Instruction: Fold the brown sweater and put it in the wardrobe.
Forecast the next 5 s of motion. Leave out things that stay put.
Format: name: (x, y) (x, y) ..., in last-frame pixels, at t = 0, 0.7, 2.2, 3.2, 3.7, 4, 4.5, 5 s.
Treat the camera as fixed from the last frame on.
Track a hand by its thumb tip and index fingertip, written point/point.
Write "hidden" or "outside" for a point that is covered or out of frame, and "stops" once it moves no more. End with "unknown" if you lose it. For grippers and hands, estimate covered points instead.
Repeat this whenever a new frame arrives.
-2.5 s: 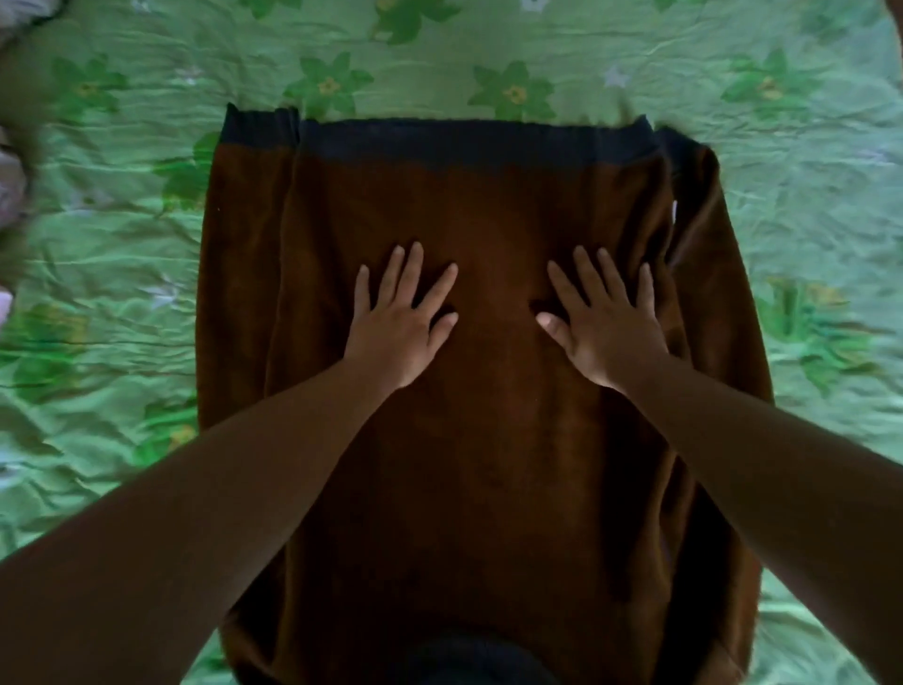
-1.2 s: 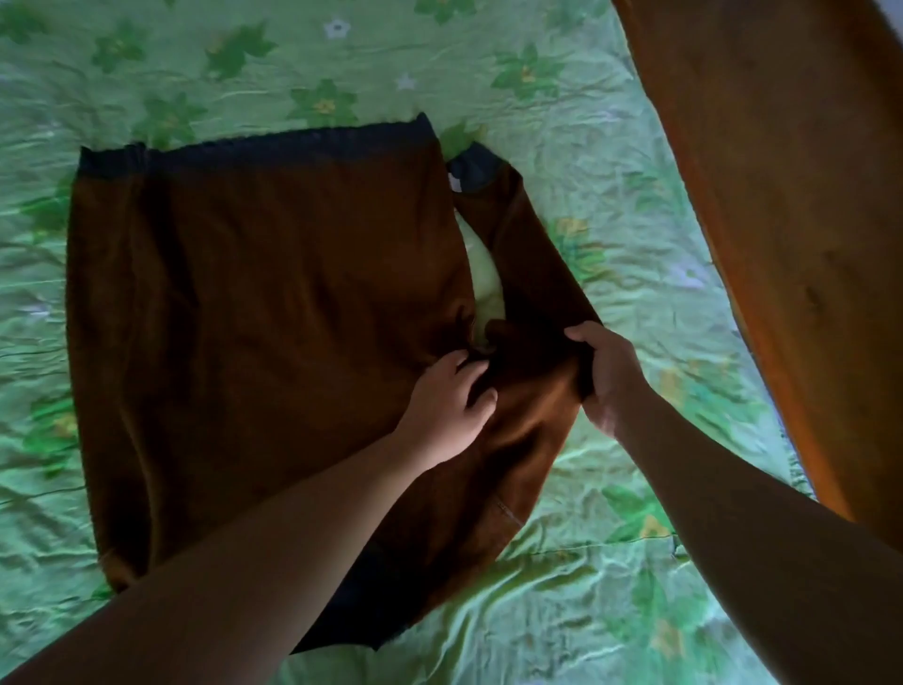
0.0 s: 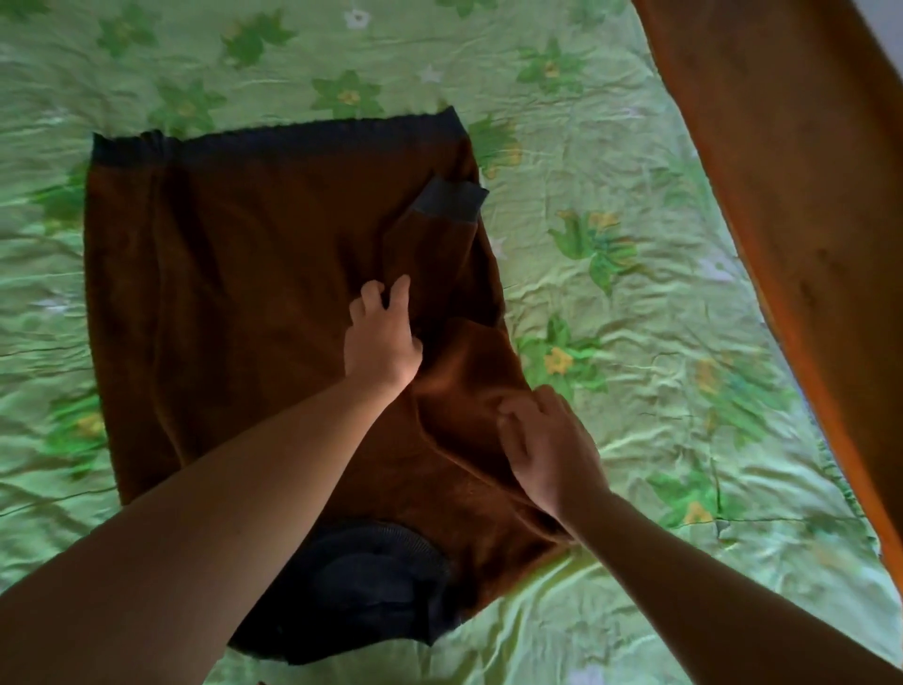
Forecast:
brown sweater with dark trim: (317, 374) (336, 359) (322, 367) (340, 383) (326, 345) (330, 348) (298, 361) (207, 412)
left hand: (412, 336)/(401, 279) (321, 271)/(288, 248) (422, 411)/(397, 377) (367, 301)/(360, 277) (347, 217)/(347, 187) (250, 234)/(237, 207) (136, 401)/(117, 387) (35, 445)/(14, 434)
right hand: (504, 417)/(507, 419) (362, 239)/(356, 181) (480, 385)/(508, 385) (429, 256)/(421, 227) (402, 178)/(382, 144) (345, 208)/(331, 173) (98, 342)/(80, 329) outside

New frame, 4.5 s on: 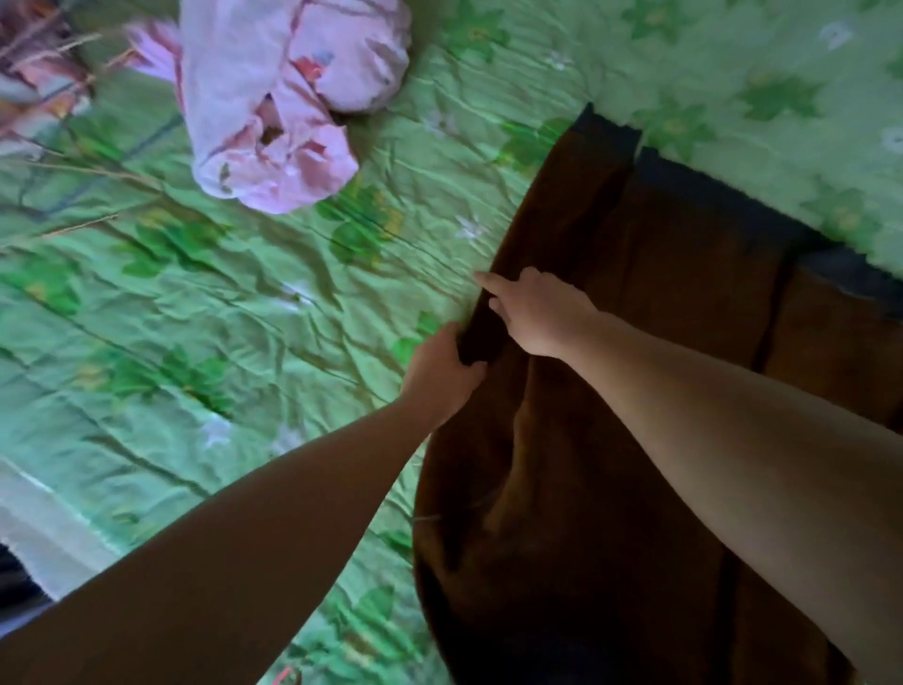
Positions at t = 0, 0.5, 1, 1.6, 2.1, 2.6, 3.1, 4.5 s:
brown sweater with dark trim: (649, 452) (624, 491) (677, 486) (684, 459) (688, 447) (685, 459) (674, 468) (669, 463)
left hand: (481, 368)/(465, 337) (428, 372)/(420, 350) (524, 395)/(523, 370) (617, 281)/(594, 274) (657, 286)/(660, 249) (591, 320)/(581, 296) (549, 321)/(541, 300) (712, 375)/(715, 321)
right hand: (495, 299)/(479, 272) (436, 263)/(398, 247) (667, 432)/(694, 400) (650, 262)/(656, 286) (749, 307)/(794, 293) (732, 316)/(781, 269) (776, 361)/(806, 343) (775, 369)/(807, 344)

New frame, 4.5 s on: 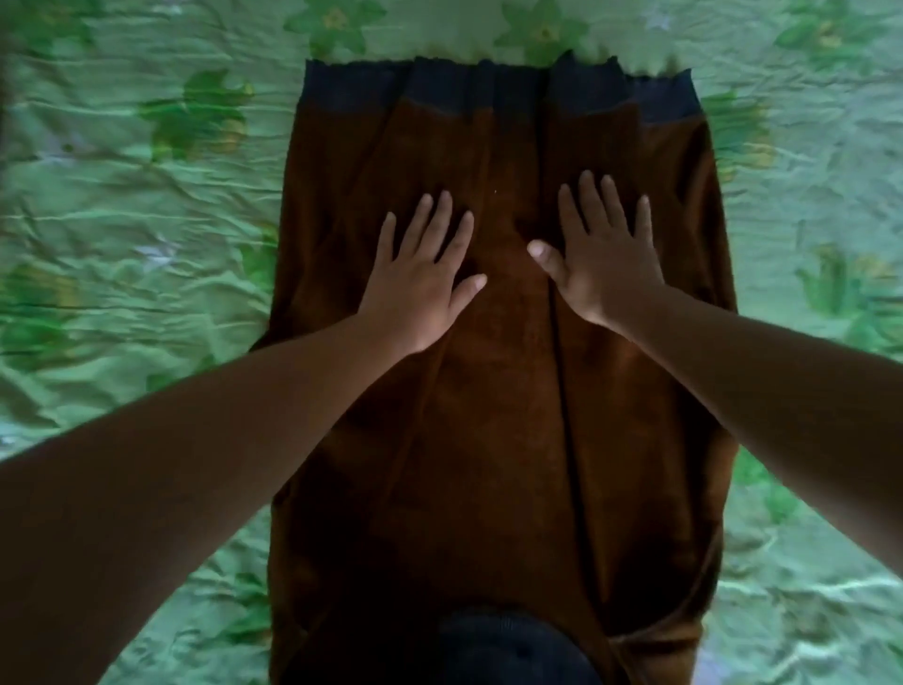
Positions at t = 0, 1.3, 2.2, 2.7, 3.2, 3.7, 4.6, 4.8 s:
brown sweater with dark trim: (501, 381) (508, 410) (503, 256) (522, 444) (519, 434) (533, 379) (523, 370) (511, 377)
left hand: (482, 277)/(465, 217) (321, 615)/(351, 567) (331, 391)/(358, 336) (399, 442)/(391, 384) (337, 371)/(340, 353) (408, 257)/(385, 192) (413, 388)/(391, 326) (391, 380)/(363, 317)
right hand: (533, 239)/(566, 192) (687, 637)/(675, 603) (627, 393)/(604, 349) (591, 494)/(627, 469) (679, 419)/(681, 401) (664, 286)/(711, 216) (552, 423)/(565, 350) (515, 373)/(531, 327)

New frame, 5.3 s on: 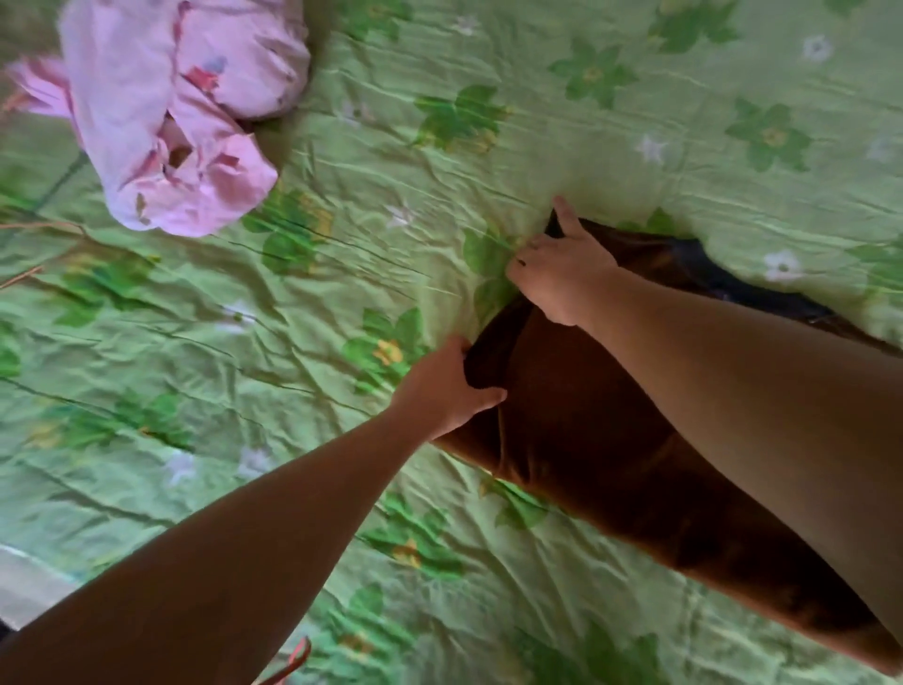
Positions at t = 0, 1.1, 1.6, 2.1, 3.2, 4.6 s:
brown sweater with dark trim: (656, 424) (788, 469) (810, 470) (783, 471) (675, 404) hidden
left hand: (504, 390)/(469, 355) (830, 682)/(893, 582) (804, 575)/(811, 510) (708, 514)/(656, 441) (618, 387)/(588, 325) unknown
right hand: (547, 293)/(514, 270) (802, 413)/(823, 365) (797, 382)/(810, 325) (762, 345)/(808, 292) (718, 408)/(743, 359) unknown

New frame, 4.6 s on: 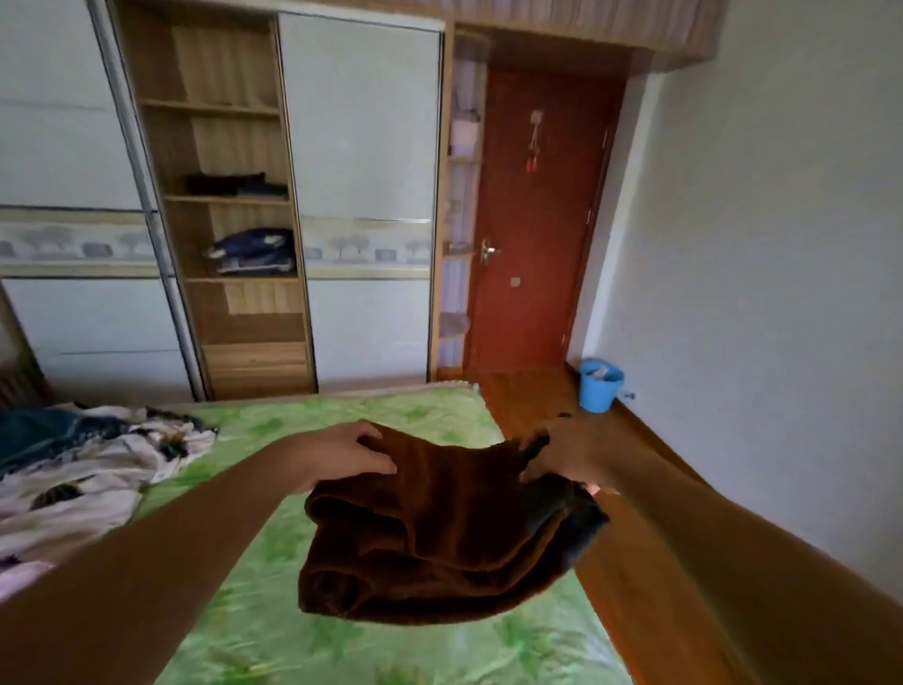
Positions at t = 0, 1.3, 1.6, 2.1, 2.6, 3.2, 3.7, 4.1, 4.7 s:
brown sweater with dark trim: (449, 525) outside outside outside outside outside (774, 273) (678, 254) (562, 241)
left hand: (400, 461)/(390, 437) outside outside outside outside outside (751, 238)/(735, 236) (659, 227)/(652, 225) (550, 223)/(535, 220)

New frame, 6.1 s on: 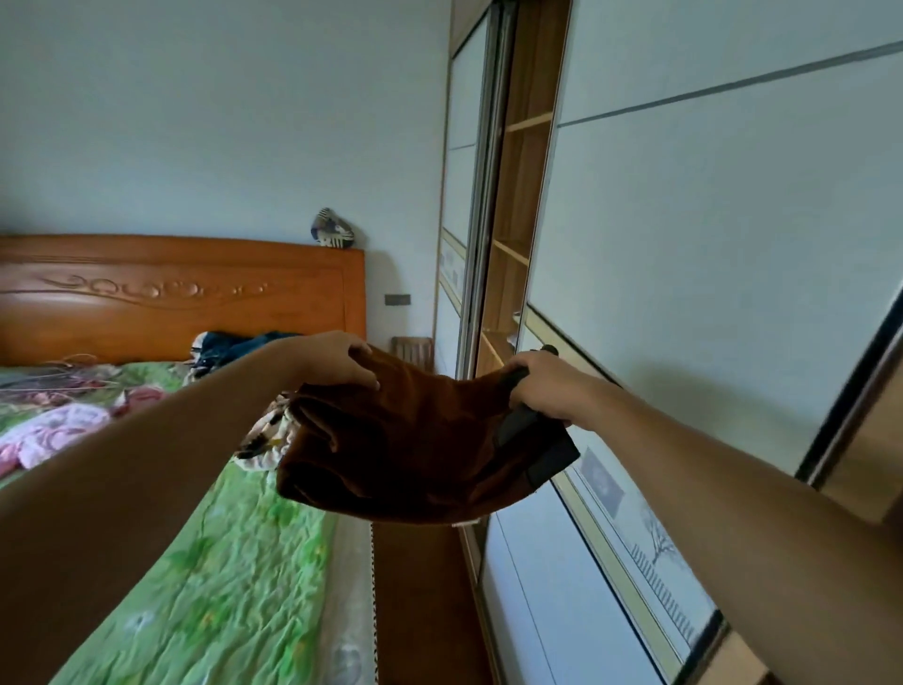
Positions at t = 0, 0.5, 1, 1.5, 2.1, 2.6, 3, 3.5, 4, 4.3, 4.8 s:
brown sweater with dark trim: (423, 445) (397, 324) (395, 290) (414, 250) (487, 227) (542, 214) (577, 213) (597, 234) (598, 235) (580, 224) (580, 224)
left hand: (381, 383)/(375, 358) (369, 291)/(364, 283) (369, 260)/(364, 255) (396, 226)/(394, 221) (479, 209)/(485, 207) (541, 195)/(548, 193) (579, 193)/(588, 189) (603, 220)/(610, 216) (601, 220)/(610, 220) (578, 221)/(587, 220) (502, 209)/(505, 213)
right hand: (515, 398)/(497, 385) (446, 298)/(437, 293) (436, 265)/(427, 259) (451, 234)/(444, 227) (533, 214)/(530, 209) (589, 206)/(592, 204) (619, 203)/(621, 196) (614, 223)/(635, 224) (616, 231)/(637, 230) (593, 228)/(613, 229) (530, 210)/(542, 215)

